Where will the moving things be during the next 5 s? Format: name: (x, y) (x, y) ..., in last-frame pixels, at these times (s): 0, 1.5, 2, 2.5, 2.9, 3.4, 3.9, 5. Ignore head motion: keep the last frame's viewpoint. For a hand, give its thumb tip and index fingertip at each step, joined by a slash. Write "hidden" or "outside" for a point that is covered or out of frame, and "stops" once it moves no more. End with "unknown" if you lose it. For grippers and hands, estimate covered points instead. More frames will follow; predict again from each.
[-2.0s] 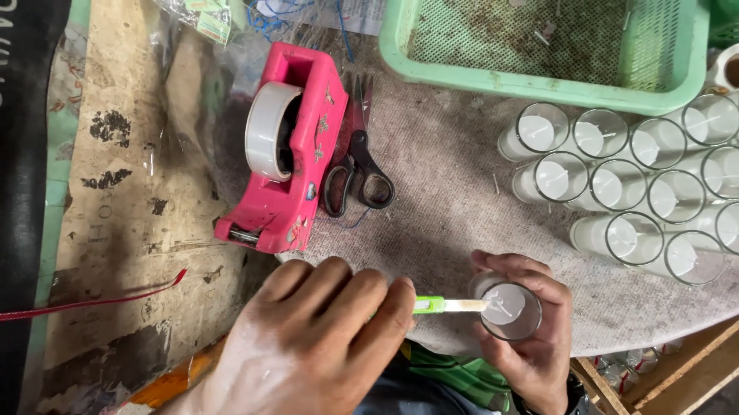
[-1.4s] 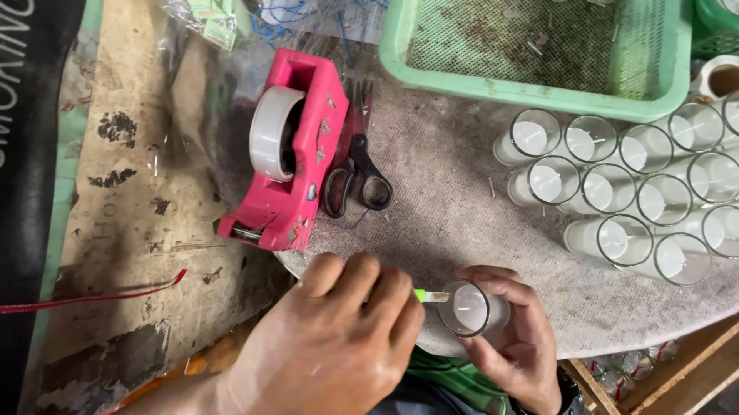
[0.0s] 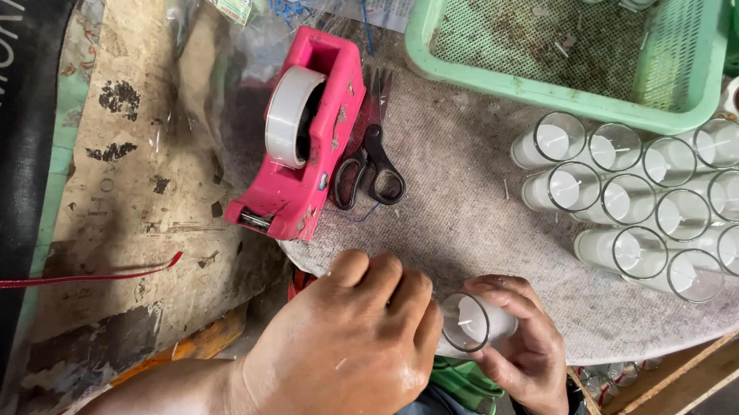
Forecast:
green utility knife: hidden (418, 232) (444, 231) (403, 239) (360, 291) (414, 312) (416, 317) (431, 262)
white candle in a small glass: (476, 322) (334, 308) (278, 292) (395, 288) (497, 285) (493, 322) (509, 336) (589, 244)
left hand: (420, 311)/(399, 329) (393, 268)/(395, 225) (408, 272)/(417, 223) (381, 295)/(387, 231) (337, 300)/(333, 271) (395, 325)/(388, 316) (400, 318)/(397, 314) (418, 268)/(419, 245)
right hand: (474, 352)/(481, 295) (344, 278)/(334, 255) (273, 298)/(285, 256) unknown

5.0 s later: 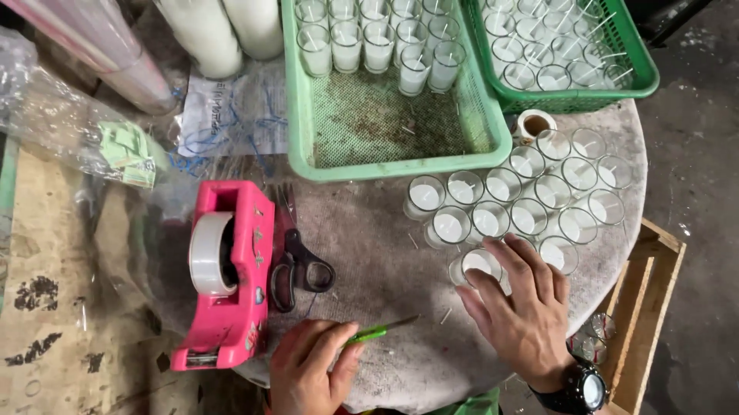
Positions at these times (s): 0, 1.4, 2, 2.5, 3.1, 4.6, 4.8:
green utility knife: (369, 334) (328, 323) (338, 322) (375, 365) (380, 380) (384, 372) (386, 390)
white candle in a small glass: (413, 70) (456, 350) (427, 350) (443, 355) (429, 378) (439, 386) (436, 386)
left hand: (360, 344)/(355, 324) (322, 332)/(330, 317) (328, 334)/(332, 316) (367, 383)/(353, 356) (374, 385)/(351, 395) (366, 389)/(364, 376) (361, 397)/(357, 398)
right hand: (455, 285)/(475, 269) (487, 336)/(459, 306) (438, 383)/(437, 303) (443, 389)/(435, 326) outside/(419, 354) outside/(420, 359) outside/(418, 360)

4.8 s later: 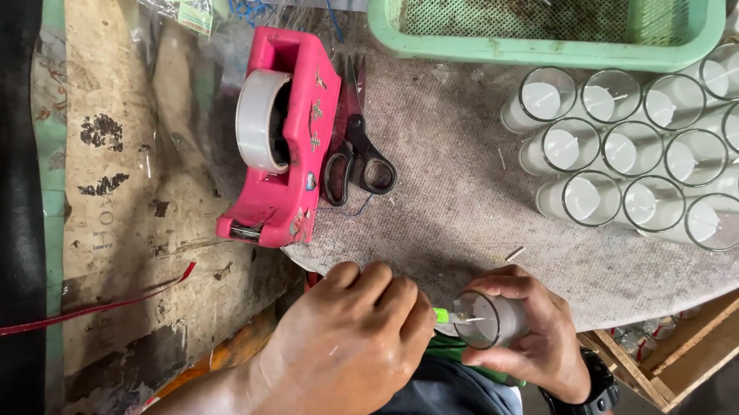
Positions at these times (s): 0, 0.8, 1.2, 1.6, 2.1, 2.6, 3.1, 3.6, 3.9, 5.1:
green utility knife: (441, 315) (440, 307) (427, 307) (426, 306) (414, 283) (407, 287) (407, 288) (407, 290) (407, 290) (406, 279)
white candle in a small glass: (488, 318) (487, 331) (488, 318) (488, 310) (479, 308) stops
left hand: (410, 314)/(406, 312) (420, 313)/(407, 321) (405, 311)/(396, 294) (402, 315)/(396, 305) (387, 289)/(384, 281) (385, 292)/(377, 286) (382, 291)/(375, 287) (381, 293)/(377, 288) (383, 290)/(372, 289) (403, 290)/(378, 278)
right hand: (466, 365)/(479, 290) (479, 380)/(470, 300) (467, 361)/(483, 288) (459, 350)/(491, 281) (448, 345)/(475, 280) (446, 346)/(474, 282) (443, 346)/(472, 282) (441, 347)/(472, 282) (443, 346)/(470, 282) (449, 348)/(477, 281)

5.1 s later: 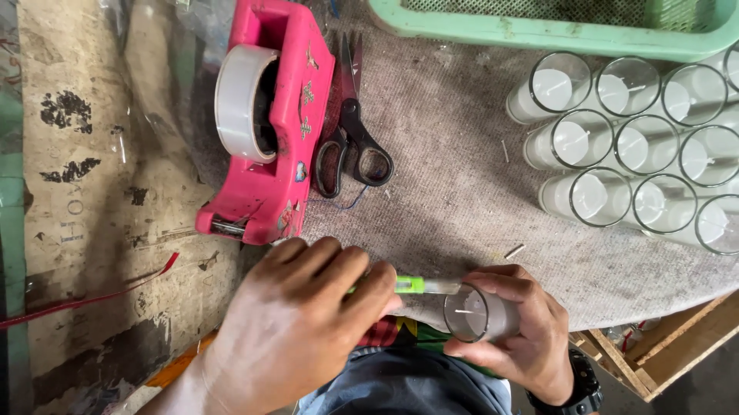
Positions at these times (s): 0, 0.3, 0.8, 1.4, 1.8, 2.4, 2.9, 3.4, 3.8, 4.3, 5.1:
green utility knife: (408, 285) (420, 298) (439, 302) (413, 265) (411, 241) (271, 345) (407, 247) (377, 267) (373, 277) (388, 277) (392, 249)
white candle in a small glass: (479, 314) (517, 309) (511, 304) (536, 289) (522, 321) outside outside outside outside outside (502, 387)
left hand: (404, 297)/(377, 283) (416, 309)/(393, 283) (432, 307)/(411, 286) (401, 278)/(388, 249) (397, 256)/(392, 236) (229, 363)/(225, 325) (392, 265)/(389, 236) (371, 277)/(363, 254) (366, 288)/(360, 263) (383, 282)/(357, 282) (375, 274)/(375, 245)
right hand: (448, 352)/(480, 283) (518, 352)/(498, 271) (509, 346)/(503, 268) (601, 324)/(574, 263) (581, 335)/(527, 292) outside outside outside outside outside outside/(505, 377)

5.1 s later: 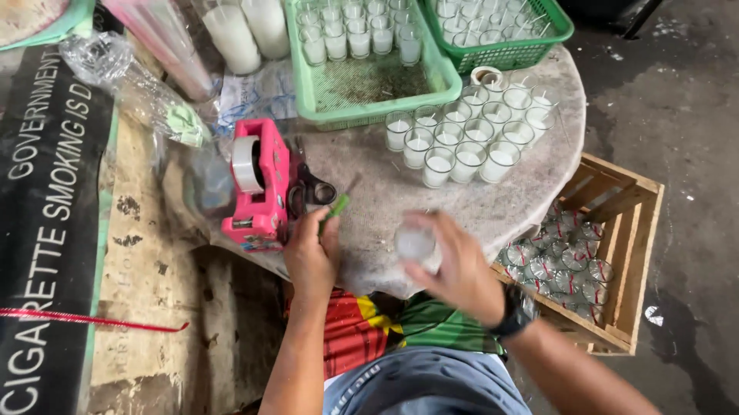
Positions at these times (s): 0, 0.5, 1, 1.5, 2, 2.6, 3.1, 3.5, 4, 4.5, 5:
green utility knife: (338, 206) (317, 207) (320, 204) (320, 205) (261, 347) (271, 389) (238, 389) outside outside outside (308, 414)
white candle in a small glass: (417, 246) (384, 156) stops
white candle in a small glass: (410, 45) (410, 45) (396, 36) (383, 41) (354, 316) (353, 378) (341, 383) (371, 375) (381, 372) (382, 367) (381, 363)
left hand: (333, 221)/(329, 211) (310, 223)/(310, 215) (311, 218)/(314, 207) (313, 218)/(313, 209) (235, 367)/(238, 340) outside/(262, 402) outside/(226, 396) outside outside outside outside
right hand: (397, 263)/(405, 222) (375, 169)/(374, 132) (390, 51)/(405, 32) (386, 39)/(400, 39) (374, 280)/(325, 307) (354, 336)/(300, 369) outside/(321, 366) (357, 405)/(345, 350) (359, 404)/(360, 343) (356, 402)/(367, 338) (361, 375)/(349, 348)

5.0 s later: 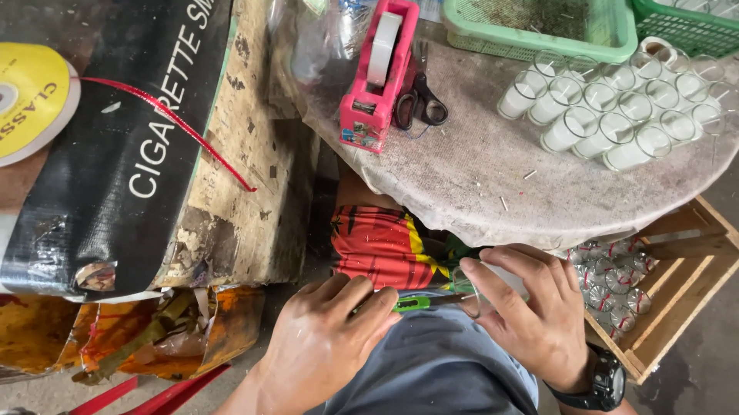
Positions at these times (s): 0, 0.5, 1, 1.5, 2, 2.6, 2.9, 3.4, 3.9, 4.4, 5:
green utility knife: (411, 303) (401, 297) (396, 299) stops
white candle in a small glass: (485, 288) (480, 291) (475, 291) (472, 290) (475, 287) (472, 285) (477, 288) (472, 286) (473, 287) (467, 288) (462, 287)
left hand: (399, 312)/(387, 301) (391, 308)/(376, 295) (386, 309)/(371, 297) (381, 307)/(368, 296) (382, 307)/(373, 294) (365, 304)/(368, 295) (378, 309)/(369, 295) (367, 301)/(366, 297) (369, 302)/(365, 298) (364, 306)/(365, 296) (371, 310)/(368, 299)
right hand: (462, 291)/(469, 262) (451, 291)/(462, 267) (448, 293)/(460, 269) (441, 295)/(460, 270) (492, 279)/(463, 267) (444, 288)/(463, 268) (449, 290)/(469, 268) (445, 289)/(463, 267) (442, 289)/(465, 269) (449, 289)/(461, 271) (439, 291)/(458, 268)

